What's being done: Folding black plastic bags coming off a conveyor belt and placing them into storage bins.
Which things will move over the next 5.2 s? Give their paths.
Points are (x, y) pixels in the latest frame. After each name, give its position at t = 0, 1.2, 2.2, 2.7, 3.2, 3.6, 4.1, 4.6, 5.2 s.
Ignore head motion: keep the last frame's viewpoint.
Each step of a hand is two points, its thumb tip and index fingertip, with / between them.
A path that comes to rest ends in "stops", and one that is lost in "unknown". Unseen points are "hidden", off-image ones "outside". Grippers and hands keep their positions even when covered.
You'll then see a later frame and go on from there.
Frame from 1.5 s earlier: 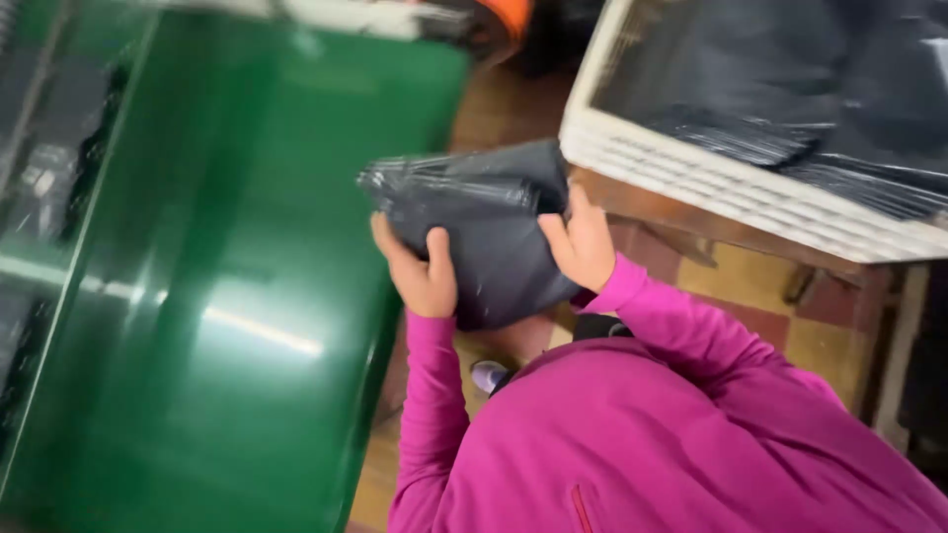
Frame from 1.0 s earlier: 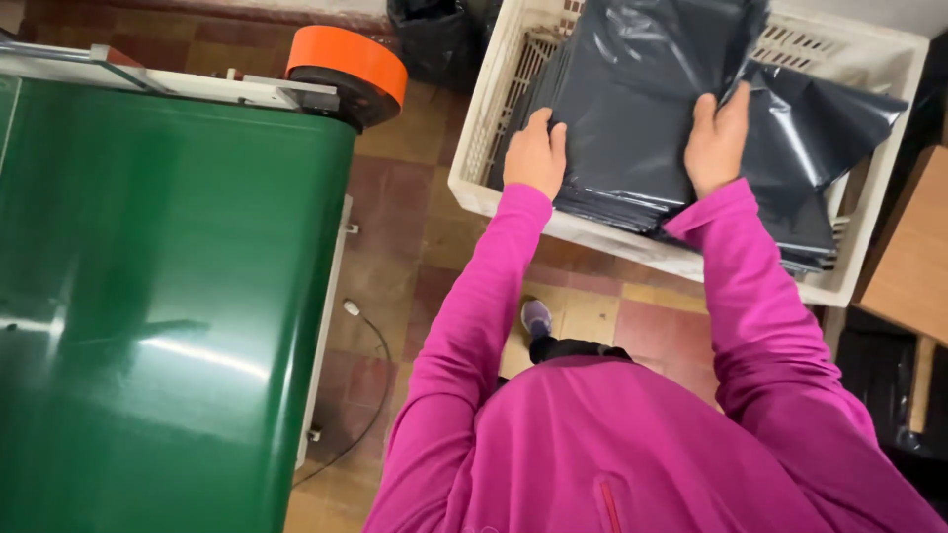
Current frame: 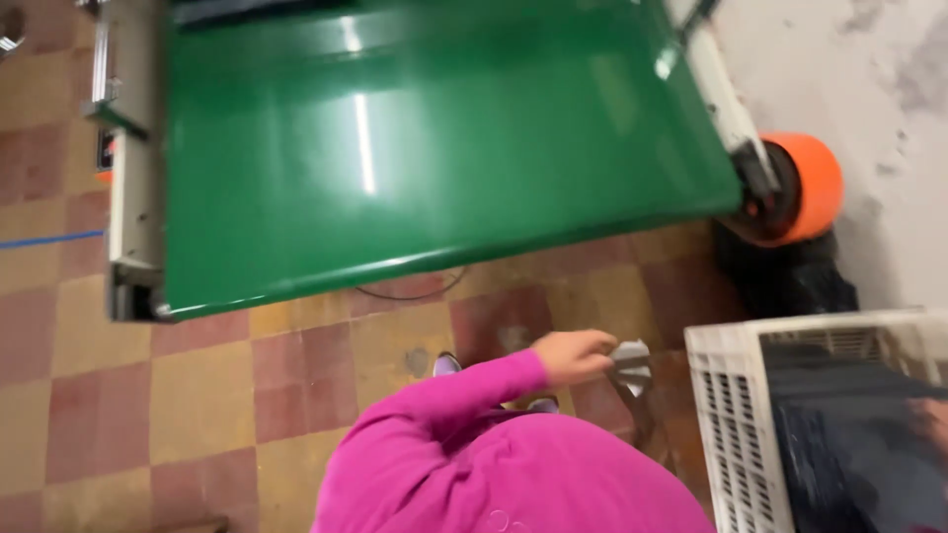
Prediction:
black plastic bag: hidden (294, 118) (330, 108) (340, 101) (337, 133) (356, 141) (351, 163) (366, 173) (407, 184)
black plastic bag: hidden (603, 143) (611, 162) stops
left hand: (607, 364)/(614, 343) (281, 261)/(300, 255) (225, 205)/(217, 213) (271, 177)/(249, 165) (336, 111)/(326, 89) (276, 94)/(319, 111) (240, 148)/(243, 144) (296, 269)/(294, 261) (347, 166)/(335, 172)
right hand: (892, 435)/(880, 396) (607, 220)/(621, 195) (442, 189)/(446, 194) (460, 160)/(472, 148) (408, 67)/(417, 45) (405, 59)/(404, 47) (436, 208)/(423, 198) (335, 260)/(316, 228) (451, 228)/(439, 232)

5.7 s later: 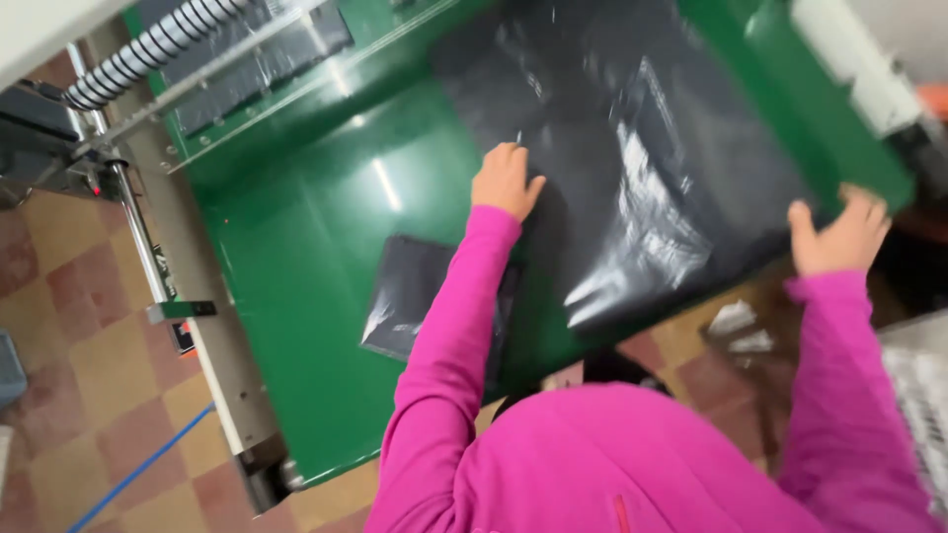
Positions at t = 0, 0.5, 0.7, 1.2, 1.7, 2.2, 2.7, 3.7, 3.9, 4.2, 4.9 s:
black plastic bag: (630, 163) (595, 193) (586, 179) (573, 159) (581, 184) (603, 199) (602, 200) (687, 190) (705, 174) (767, 158) (516, 232)
left hand: (536, 180)/(518, 153) (555, 152)/(546, 130) (536, 118)/(525, 101) (702, 130)/(675, 71) (712, 130)/(683, 93) (487, 110)/(549, 103) (514, 167)/(479, 165) (647, 132)/(636, 157) (655, 128)/(634, 122) (686, 220)/(670, 203) (397, 287)/(359, 277)
right hand: (795, 212)/(835, 198) (785, 215)/(800, 207) (786, 170)/(800, 161) (705, 64)/(724, 51) outside outside (774, 168)/(758, 164) (785, 205)/(778, 212) (784, 195)/(772, 194) (764, 201)/(765, 172) (498, 297)/(509, 265)

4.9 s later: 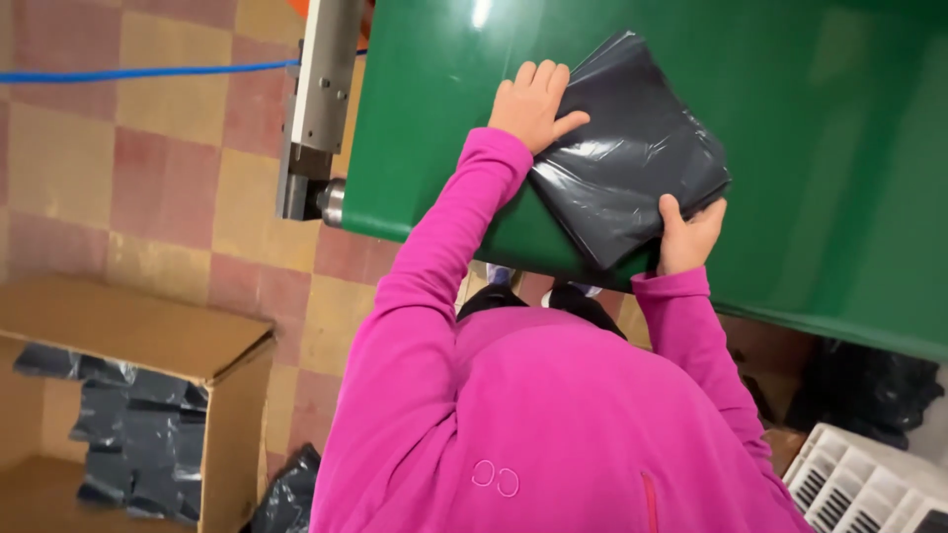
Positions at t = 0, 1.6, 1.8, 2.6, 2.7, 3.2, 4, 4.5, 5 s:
black plastic bag: (630, 151) outside outside hidden hidden hidden hidden hidden hidden
black plastic bag: hidden hidden hidden (432, 59) (432, 59) (416, 145) outside outside (509, 16)
black plastic bag: hidden hidden hidden (748, 233) (748, 233) (752, 268) (823, 45) stops
left hand: (587, 111)/(560, 71) (778, 502)/(814, 501) (707, 430)/(718, 415) (427, 287)/(428, 281) (414, 273)/(419, 268) (357, 261)/(370, 251) outside (338, 75)/(331, 82) outside
right hand: (669, 195)/(701, 173) outside outside (673, 331)/(673, 311) (679, 335)/(678, 311) (677, 360)/(686, 355) (592, 71)/(572, 74) (601, 143)/(604, 146) outside

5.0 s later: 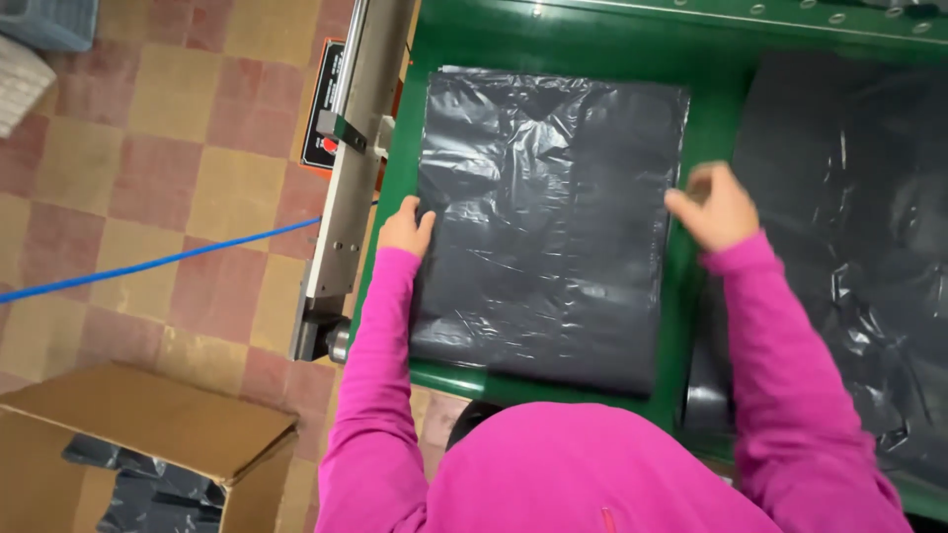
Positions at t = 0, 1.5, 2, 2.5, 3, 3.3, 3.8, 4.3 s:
black plastic bag: (545, 225) (578, 329) (569, 326) (502, 321) (455, 262) stops
black plastic bag: (847, 237) (847, 237) (847, 237) (847, 237) (688, 299) (675, 299) (697, 223) (681, 231)
left hand: (432, 213)/(417, 202) (468, 382)/(477, 354) (505, 277)/(510, 307) (503, 348)/(485, 350) (548, 381)/(542, 374) (558, 258)/(556, 256) (616, 86)/(606, 79) (626, 86)/(608, 75)
right hand: (668, 196)/(692, 175) (564, 419)/(569, 377) (575, 397)/(567, 379) (760, 489)/(768, 482) (838, 476)/(832, 487) (871, 375)/(833, 365) (910, 194)/(920, 178) (817, 104)/(848, 73)

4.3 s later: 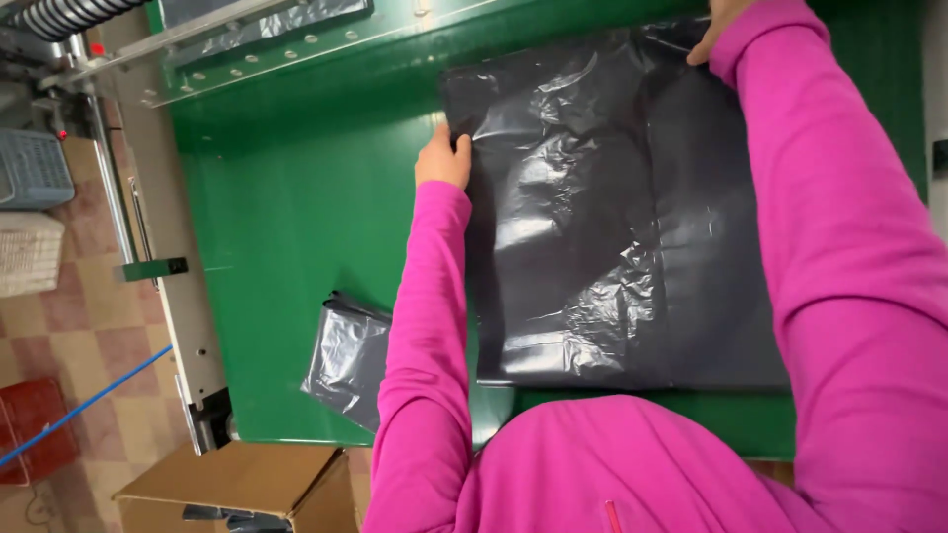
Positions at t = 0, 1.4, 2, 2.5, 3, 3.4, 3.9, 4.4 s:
black plastic bag: (615, 210) (627, 382) (708, 365) (703, 391) (430, 324) (450, 302) (515, 493) outside
left hand: (464, 136)/(447, 126) (524, 406)/(527, 402) (636, 293)/(625, 302) (660, 358)/(643, 342) (350, 302)/(334, 299) (408, 260)/(373, 234) (468, 451)/(493, 458) outside
right hand: (688, 57)/(714, 6) (648, 447)/(642, 414) (735, 428)/(721, 398) (733, 421)/(731, 414) (514, 327)/(539, 306) (497, 316)/(537, 297) (548, 432)/(580, 400) outside

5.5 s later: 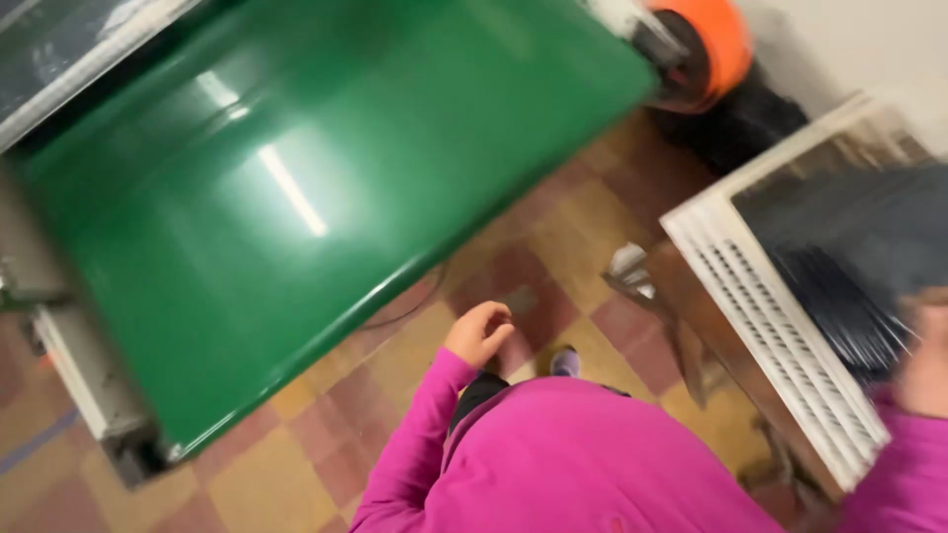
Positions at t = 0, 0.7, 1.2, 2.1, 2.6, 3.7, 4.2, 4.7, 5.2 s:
black plastic bag: hidden (204, 231) (227, 255) (238, 159) (259, 165) (294, 200) (303, 219) (317, 203) (362, 209)
black plastic bag: hidden (425, 115) (465, 123) (483, 92) stops
left hand: (507, 329)/(504, 315) (333, 406)/(340, 396) (284, 400)/(294, 385) (186, 284)/(169, 300) (218, 295)/(205, 303) (163, 207)/(228, 199) (215, 265)/(191, 255) (312, 302)/(310, 305) (288, 223)/(282, 236)

